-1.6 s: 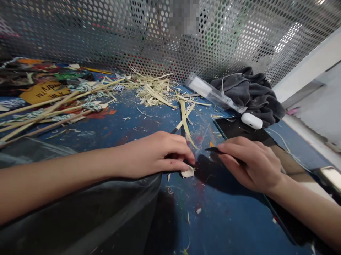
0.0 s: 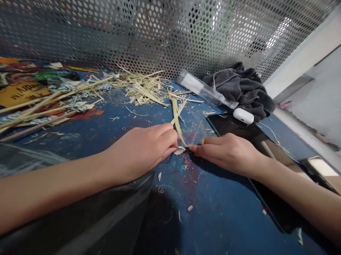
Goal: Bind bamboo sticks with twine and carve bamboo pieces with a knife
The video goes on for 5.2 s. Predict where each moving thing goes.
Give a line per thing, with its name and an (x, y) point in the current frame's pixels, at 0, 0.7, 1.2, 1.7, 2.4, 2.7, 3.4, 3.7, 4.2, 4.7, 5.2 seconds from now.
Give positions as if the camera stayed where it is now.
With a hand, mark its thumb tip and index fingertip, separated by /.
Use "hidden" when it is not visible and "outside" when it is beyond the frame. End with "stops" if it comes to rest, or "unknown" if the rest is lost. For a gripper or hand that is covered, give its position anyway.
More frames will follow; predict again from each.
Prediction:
right hand: (200, 155)/(192, 153) (198, 154)/(192, 152) (201, 152)/(191, 146) (197, 154)/(192, 150) (198, 153)/(190, 148) (197, 152)/(193, 149) (197, 153)/(190, 149) (197, 152)/(191, 150) (200, 152)/(189, 148) (198, 152)/(190, 149) (201, 152)/(188, 146)

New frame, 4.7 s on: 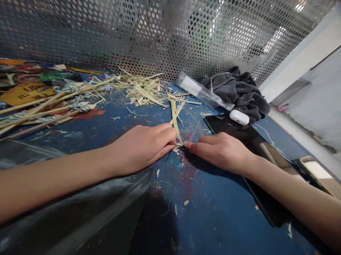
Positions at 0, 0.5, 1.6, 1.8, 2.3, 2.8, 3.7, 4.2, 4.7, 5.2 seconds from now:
small pale bamboo piece: (177, 148) (177, 147) (177, 147) (177, 147) (177, 147) (177, 148) (175, 149) (174, 148) (175, 147) (173, 142)
pink utility knife: (184, 147) (184, 148) (184, 147) (184, 148) (193, 144) (187, 147) (184, 147) (183, 146) (182, 148) (180, 144)
left hand: (174, 145)/(168, 149) (173, 144)/(169, 148) (174, 145)/(168, 147) (174, 145)/(169, 148) (172, 145)/(168, 148) (172, 145)/(169, 148) (172, 145)/(167, 149) (172, 143)/(167, 149) (174, 142)/(168, 147) (172, 139)/(174, 144)
right hand: (195, 151)/(188, 149) (197, 151)/(186, 146) (193, 151)/(187, 147) (195, 151)/(186, 147) (192, 146)/(193, 144) (189, 151)/(195, 152) (189, 149)/(192, 151) (191, 147)/(192, 150) (186, 150)/(189, 150) (184, 148)/(186, 145)

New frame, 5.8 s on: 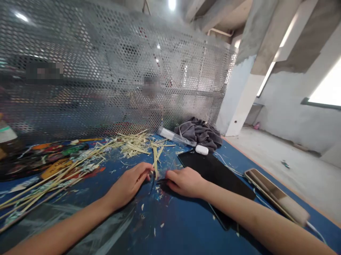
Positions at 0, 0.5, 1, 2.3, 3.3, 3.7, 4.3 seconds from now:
small pale bamboo piece: (153, 174) (153, 176) (136, 221) (130, 235) (130, 235) stops
pink utility knife: (164, 180) (166, 182) (152, 241) (150, 226) (149, 228) (144, 229) (156, 205)
left hand: (148, 172)/(154, 171) (147, 179)/(156, 177) (136, 220)/(145, 219) (127, 232)/(119, 238) (127, 234)/(118, 226) (127, 234)/(114, 225) (126, 238)/(126, 225)
right hand: (167, 185)/(169, 181) (172, 185)/(171, 184) (169, 232)/(155, 237) (160, 233)/(152, 235) (160, 234)/(152, 235) (150, 234)/(148, 247) (151, 237)/(148, 232)

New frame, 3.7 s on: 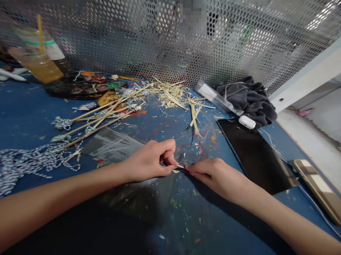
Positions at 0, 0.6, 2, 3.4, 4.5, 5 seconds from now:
small pale bamboo piece: (177, 169) (178, 171) (178, 169) (178, 163) stops
pink utility knife: (186, 169) (201, 156) (196, 156) (195, 159) (209, 151) (211, 150)
left hand: (170, 166)/(164, 158) (170, 169)/(173, 161) (168, 167)/(171, 170) (178, 164)/(174, 163) (170, 156)/(157, 160) (162, 159)/(139, 167)
right hand: (190, 173)/(186, 179) (194, 176)/(189, 171) (181, 196)/(166, 182) (199, 165)/(205, 166) (206, 147)/(210, 157) (207, 149)/(210, 156)

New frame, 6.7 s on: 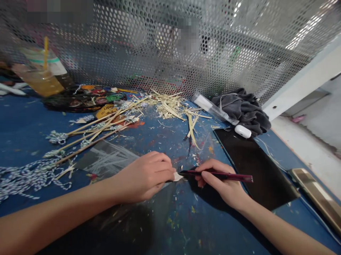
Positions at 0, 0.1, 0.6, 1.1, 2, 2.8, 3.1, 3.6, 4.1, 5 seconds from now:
small pale bamboo piece: (177, 176) (177, 179) (178, 178) (180, 182) (177, 185) (179, 186) (179, 186) (179, 186) stops
pink utility knife: (220, 176) (217, 172) (212, 166) (211, 170) (212, 167) stops
left hand: (166, 179)/(177, 183) (168, 179)/(179, 180) (166, 176)/(180, 181) (174, 183)/(177, 187) (176, 194)/(172, 190) (176, 191)/(176, 191) (175, 189)/(173, 190) (175, 188)/(174, 190) stops
right hand: (200, 173)/(196, 176) (200, 169)/(197, 172) (202, 164)/(197, 164) (199, 172)/(196, 165) (199, 169)/(197, 166) (200, 166)/(194, 157) (200, 164)/(194, 155) (199, 166)/(194, 157) stops

